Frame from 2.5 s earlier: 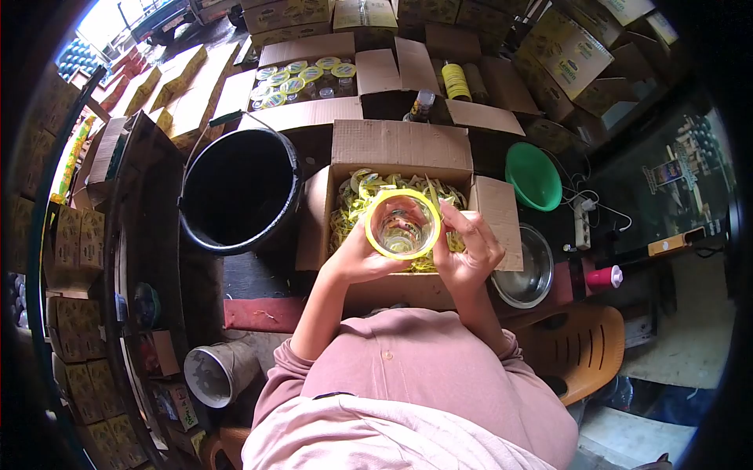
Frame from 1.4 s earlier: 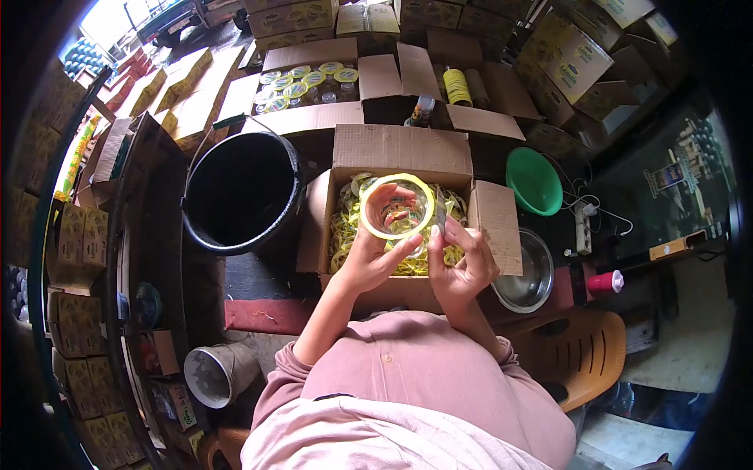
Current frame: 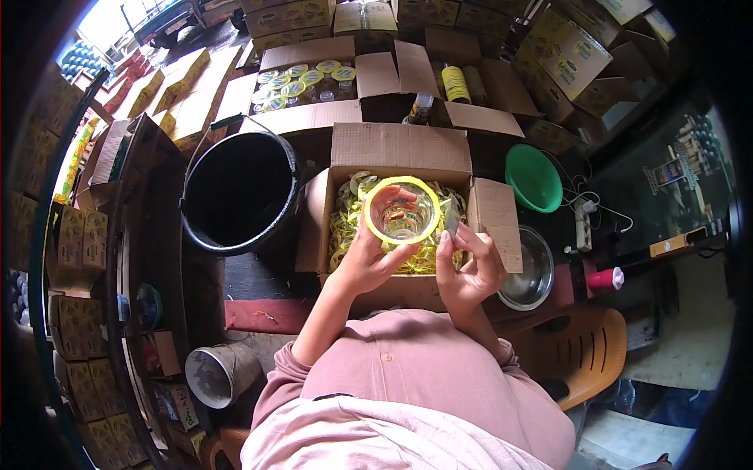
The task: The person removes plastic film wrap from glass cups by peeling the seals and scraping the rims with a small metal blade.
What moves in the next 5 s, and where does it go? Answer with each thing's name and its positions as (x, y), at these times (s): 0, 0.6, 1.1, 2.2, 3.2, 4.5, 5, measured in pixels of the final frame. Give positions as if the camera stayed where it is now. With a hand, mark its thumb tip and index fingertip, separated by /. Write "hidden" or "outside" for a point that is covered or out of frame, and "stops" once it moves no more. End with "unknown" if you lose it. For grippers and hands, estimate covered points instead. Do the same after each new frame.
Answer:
clear cup with yellow rim: (402, 214) (405, 216) (406, 218) (407, 228) (407, 231) (411, 228) (401, 218)
small metal blade: (452, 222) (446, 216) (444, 204) stops

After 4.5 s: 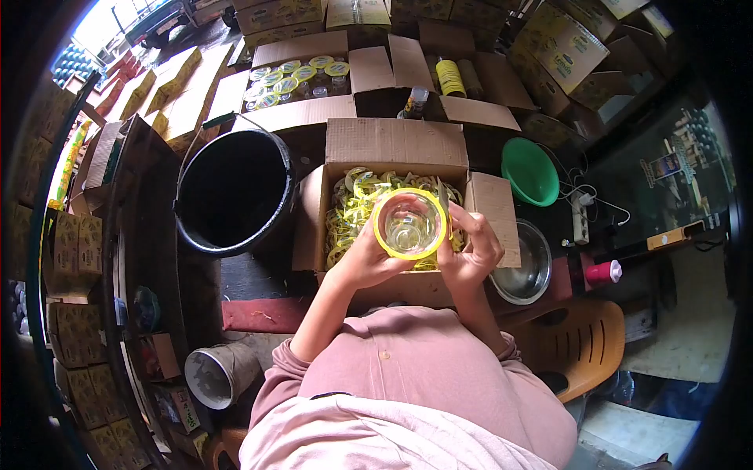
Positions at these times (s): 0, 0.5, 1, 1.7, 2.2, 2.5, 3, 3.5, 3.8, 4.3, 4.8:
clear cup with yellow rim: (409, 226) (399, 216) (405, 223) (400, 216) (407, 226) (406, 236) (399, 212) (401, 216) (400, 217) (402, 219) (399, 210)
small metal blade: (444, 202) (445, 205) (444, 204) (436, 217) (441, 204) (435, 206) (450, 206) (441, 210) (440, 211) (439, 206) (448, 196)
left hand: (421, 257)/(412, 199) (422, 245)/(403, 189) (423, 253)/(413, 198) (418, 242)/(402, 189) (418, 257)/(410, 198) (414, 268)/(414, 208) (408, 234)/(394, 182) (422, 246)/(399, 186) (419, 246)/(398, 190) (416, 250)/(398, 191) (408, 229)/(397, 177)

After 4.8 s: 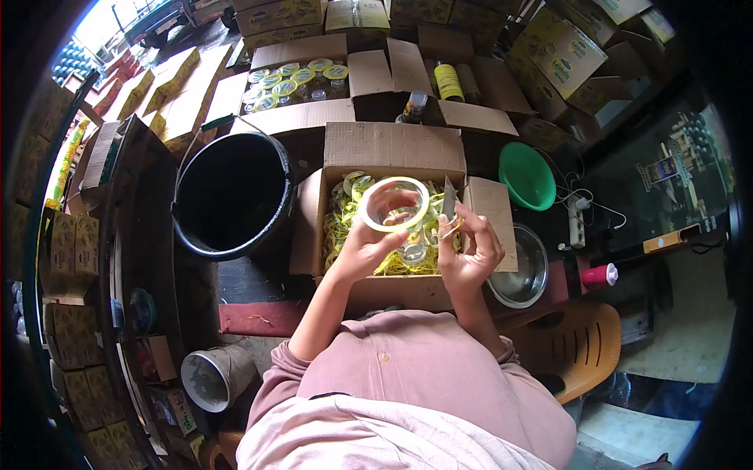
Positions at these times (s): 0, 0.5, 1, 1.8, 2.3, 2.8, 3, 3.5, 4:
small metal blade: (448, 202) (434, 212) (441, 200) (439, 209) (438, 210) (442, 209) (438, 215) (436, 210) (442, 206)
left hand: (408, 235)/(397, 183) (417, 236)/(395, 183) (420, 246)/(401, 188) (416, 245)/(399, 190) (411, 250)/(400, 193) (411, 248)/(400, 190) (410, 247)/(400, 189) (412, 249)/(401, 191) (416, 255)/(407, 196)
right hand: (445, 225)/(453, 207) (432, 228)/(441, 212) (437, 222)/(447, 205) (437, 229)/(446, 213) (437, 230)/(445, 213) (439, 233)/(447, 216) (434, 235)/(444, 219) (436, 231)/(444, 216) (439, 228)/(449, 211)

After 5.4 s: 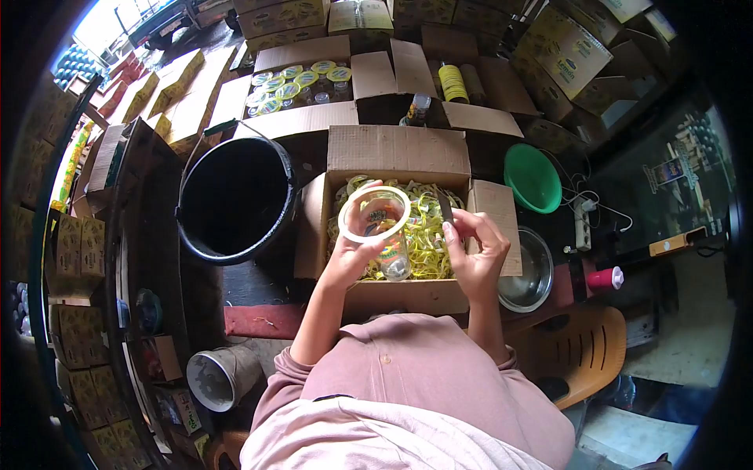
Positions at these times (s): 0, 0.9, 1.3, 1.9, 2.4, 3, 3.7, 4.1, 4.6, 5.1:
clear cup with yellow rim: (380, 227) (386, 233) (391, 232) (392, 233) (400, 241) (402, 240) (401, 240) (403, 244) (401, 245) (407, 252)
small metal blade: (446, 209) (430, 237) (432, 230) (440, 233) (441, 223) stops
left hand: (387, 241)/(375, 184) (408, 263)/(380, 186) (416, 261)/(382, 189) (416, 264)/(387, 190) (421, 268)/(395, 197) (423, 269)/(398, 196) (421, 268)/(397, 195) (421, 273)/(404, 201) (419, 275)/(407, 204) (420, 284)/(415, 211)
right hand: (451, 226)/(453, 213) (427, 247)/(435, 239) (429, 242)/(435, 231) (435, 249)/(443, 240) (436, 241)/(445, 231) (439, 246)/(447, 237) stops

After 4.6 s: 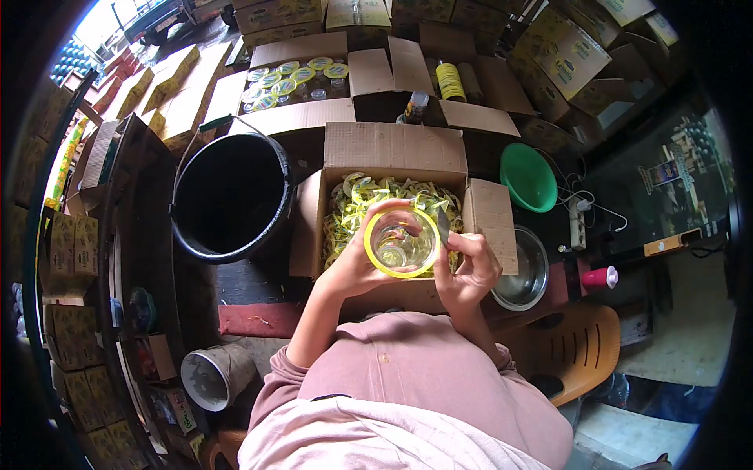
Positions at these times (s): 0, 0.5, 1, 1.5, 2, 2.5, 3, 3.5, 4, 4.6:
clear cup with yellow rim: (401, 244) (407, 252) (409, 255) (410, 256) (406, 253) (370, 235) (365, 235) (396, 258) (418, 261) (394, 263)
small metal blade: (444, 228) (445, 227) (444, 226) (443, 227) (442, 228) (442, 229) (538, 260) (513, 271) (513, 275) hidden
left hand: (419, 275)/(408, 202) (420, 284)/(416, 209) (418, 290)/(419, 214) (418, 291)/(422, 217) (414, 292)/(420, 222) (389, 261)/(374, 196) (383, 248)/(367, 207) (410, 267)/(393, 228) (432, 271)/(417, 232) (408, 275)/(391, 231)
right hand: (439, 245)/(448, 236) (443, 245)/(450, 238) (443, 246)/(449, 238) (442, 247)/(448, 239) (439, 247)/(445, 238) (440, 223)/(444, 198) (537, 258)/(546, 254) (517, 260)/(512, 261) (515, 273)/(520, 263) (505, 270)/(511, 266)

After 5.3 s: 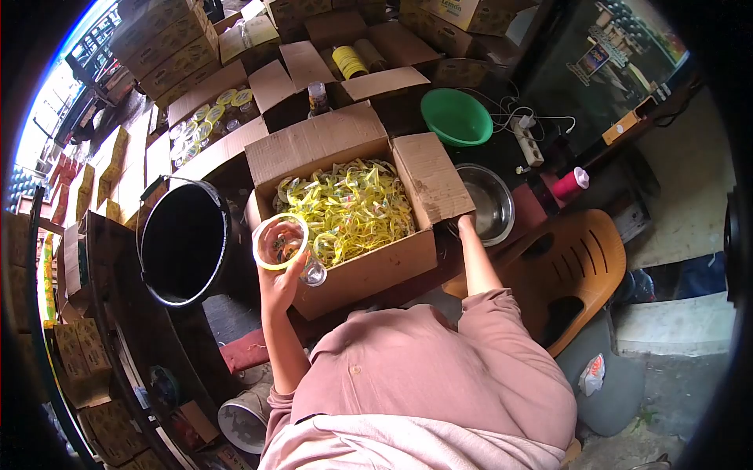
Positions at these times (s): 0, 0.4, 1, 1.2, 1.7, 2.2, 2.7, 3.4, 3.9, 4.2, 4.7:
clear cup with yellow rim: (289, 249) (285, 249) (279, 234) (253, 228) (190, 225) (208, 216) (311, 84) (303, 94) (294, 91) stops
left hand: (306, 253)/(278, 222) (301, 251)/(275, 220) (292, 235)/(264, 207) (238, 222)/(227, 203) (188, 255)/(214, 227) (156, 274)/(149, 273) (177, 249)/(165, 249) stops
right hand: (459, 206)/(465, 201) (459, 207)/(464, 201) (485, 208)/(497, 189) (411, 177)/(421, 158) (204, 232)/(192, 197) (226, 219)/(213, 194) (312, 79)/(313, 59) (300, 96)/(303, 80) (284, 93)/(289, 67) (241, 111)/(244, 102) (221, 120)/(225, 111)

